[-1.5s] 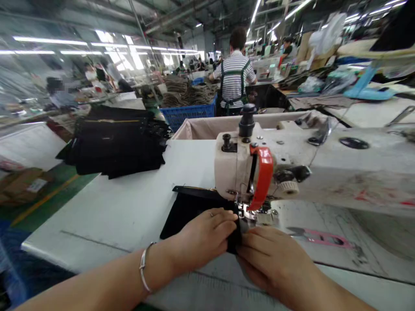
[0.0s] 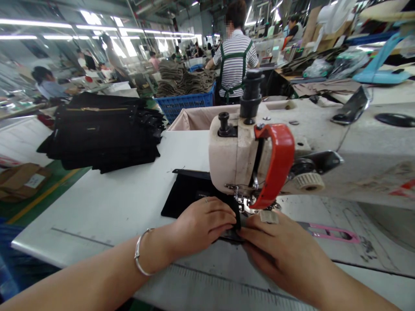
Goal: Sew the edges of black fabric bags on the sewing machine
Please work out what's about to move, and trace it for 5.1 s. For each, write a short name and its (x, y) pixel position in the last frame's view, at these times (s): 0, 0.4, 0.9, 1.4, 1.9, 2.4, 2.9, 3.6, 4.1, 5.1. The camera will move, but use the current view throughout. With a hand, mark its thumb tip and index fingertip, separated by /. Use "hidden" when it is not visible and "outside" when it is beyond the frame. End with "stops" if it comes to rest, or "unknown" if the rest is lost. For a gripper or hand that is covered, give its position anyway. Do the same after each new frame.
black fabric zipper bag: (198, 197) (197, 197) (198, 197) (198, 197) (197, 196) (200, 188) (198, 177) (184, 197) (193, 240) (211, 264)
left hand: (232, 224)/(238, 223) (230, 229)/(235, 231) (232, 230)/(237, 229) (233, 230)/(238, 232) (234, 230)/(239, 230) (231, 218)/(238, 217) unknown
right hand: (252, 242)/(240, 240) (254, 242)/(239, 239) (255, 242)/(238, 240) (254, 243)/(235, 236) (258, 244)/(238, 234) (253, 235)/(238, 219) (250, 228)/(237, 209) (247, 229)/(238, 216) (246, 241)/(232, 228) (254, 246)/(233, 229)

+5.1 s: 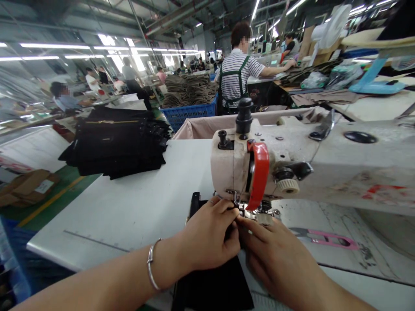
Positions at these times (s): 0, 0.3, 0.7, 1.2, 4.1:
black fabric zipper bag: (213, 268) (217, 248) (220, 234) (217, 248) (213, 214)
left hand: (235, 230)/(243, 222) (199, 229)/(190, 218) (197, 214)/(210, 224) outside/(259, 289) (228, 268)/(238, 268)
right hand: (254, 251)/(235, 234) (254, 250)/(237, 241) (249, 236)/(234, 227) outside (253, 276)/(236, 267)

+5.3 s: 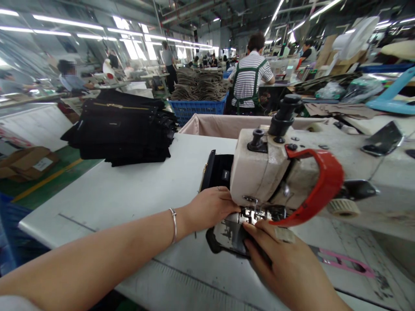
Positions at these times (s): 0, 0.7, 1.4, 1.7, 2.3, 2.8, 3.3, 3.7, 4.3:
black fabric zipper bag: (219, 177) (205, 245) (205, 235) (206, 236) (205, 214) (203, 197) (206, 193) (205, 197) (207, 190)
left hand: (238, 208)/(240, 215) (239, 236)/(244, 232) (239, 295)/(249, 264) (236, 291)/(248, 264) (236, 266)/(245, 245) (236, 237)/(243, 222) (235, 232)/(240, 228) (239, 232)/(243, 234) (240, 218)/(239, 223)
right hand: (255, 241)/(244, 224) (258, 244)/(245, 229) (263, 260)/(248, 261) (263, 262)/(251, 263) (266, 256)/(244, 240) (264, 247)/(248, 225) (262, 239)/(259, 238) (258, 242)/(246, 239) (259, 233)/(250, 225)

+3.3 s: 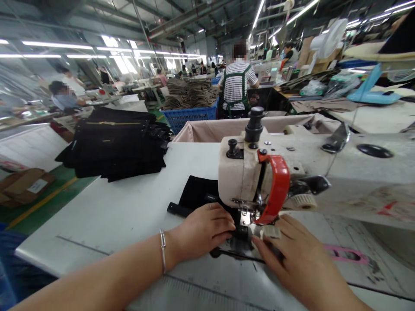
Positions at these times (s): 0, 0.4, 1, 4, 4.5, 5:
black fabric zipper bag: (109, 143) (109, 143) (109, 143) (109, 143) (114, 146) (122, 207)
left hand: (233, 235)/(237, 230) (236, 234)/(241, 236) (237, 220)/(237, 225) (31, 223)/(42, 209) (122, 158)/(122, 148) (147, 207)/(144, 199)
right hand: (259, 238)/(256, 238) (255, 242)/(244, 240) (257, 233)/(247, 226) unknown

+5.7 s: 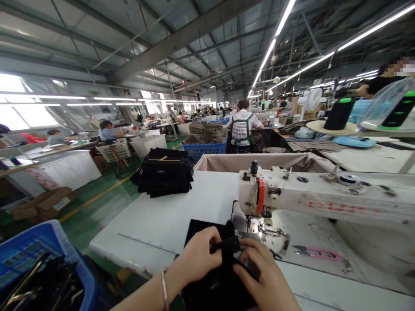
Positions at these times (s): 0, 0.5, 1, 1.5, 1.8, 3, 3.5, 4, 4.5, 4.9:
black fabric zipper bag: (211, 263) (241, 296) (242, 308) (198, 299) (215, 225) (223, 226) (223, 224) (223, 223) (222, 223) (224, 215)
left hand: (217, 252)/(220, 249) (233, 267)/(232, 253) (232, 271)/(233, 268) (226, 261)/(225, 265) (238, 215)/(237, 210) (245, 230)/(254, 230) (249, 253)/(253, 234) (241, 238)/(249, 233) (248, 248)/(253, 245) (250, 238)/(254, 237)
right hand: (242, 264)/(242, 265) (255, 277)/(256, 282) (253, 285)/(262, 297) (239, 302)/(224, 295) (244, 237)/(237, 236) (257, 249)/(245, 238) (282, 252)/(260, 238) (260, 256)/(251, 246) (256, 259)/(250, 257) (257, 256)/(245, 248)

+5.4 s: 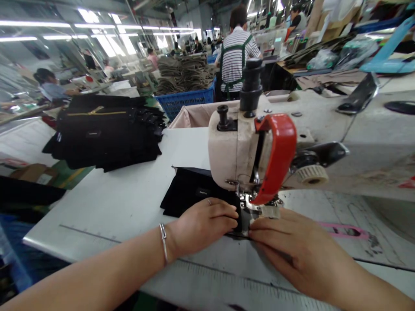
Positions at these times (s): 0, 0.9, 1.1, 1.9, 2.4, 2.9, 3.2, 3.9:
black fabric zipper bag: (198, 194) (196, 194) (199, 187) (201, 171) (188, 227) (200, 252) (208, 258) (208, 247)
left hand: (234, 227)/(239, 226) (234, 228)/(239, 228) (232, 221)/(239, 219) (232, 193)/(236, 196) (229, 217)/(234, 216) (220, 208)/(232, 208) (228, 216)/(235, 218) outside/(240, 307)
right hand: (261, 241)/(245, 241) (257, 239)/(236, 229) (256, 233)/(237, 221) (252, 222)/(239, 208) (253, 225)/(242, 217) (249, 235)/(230, 216) (251, 237)/(233, 219) outside

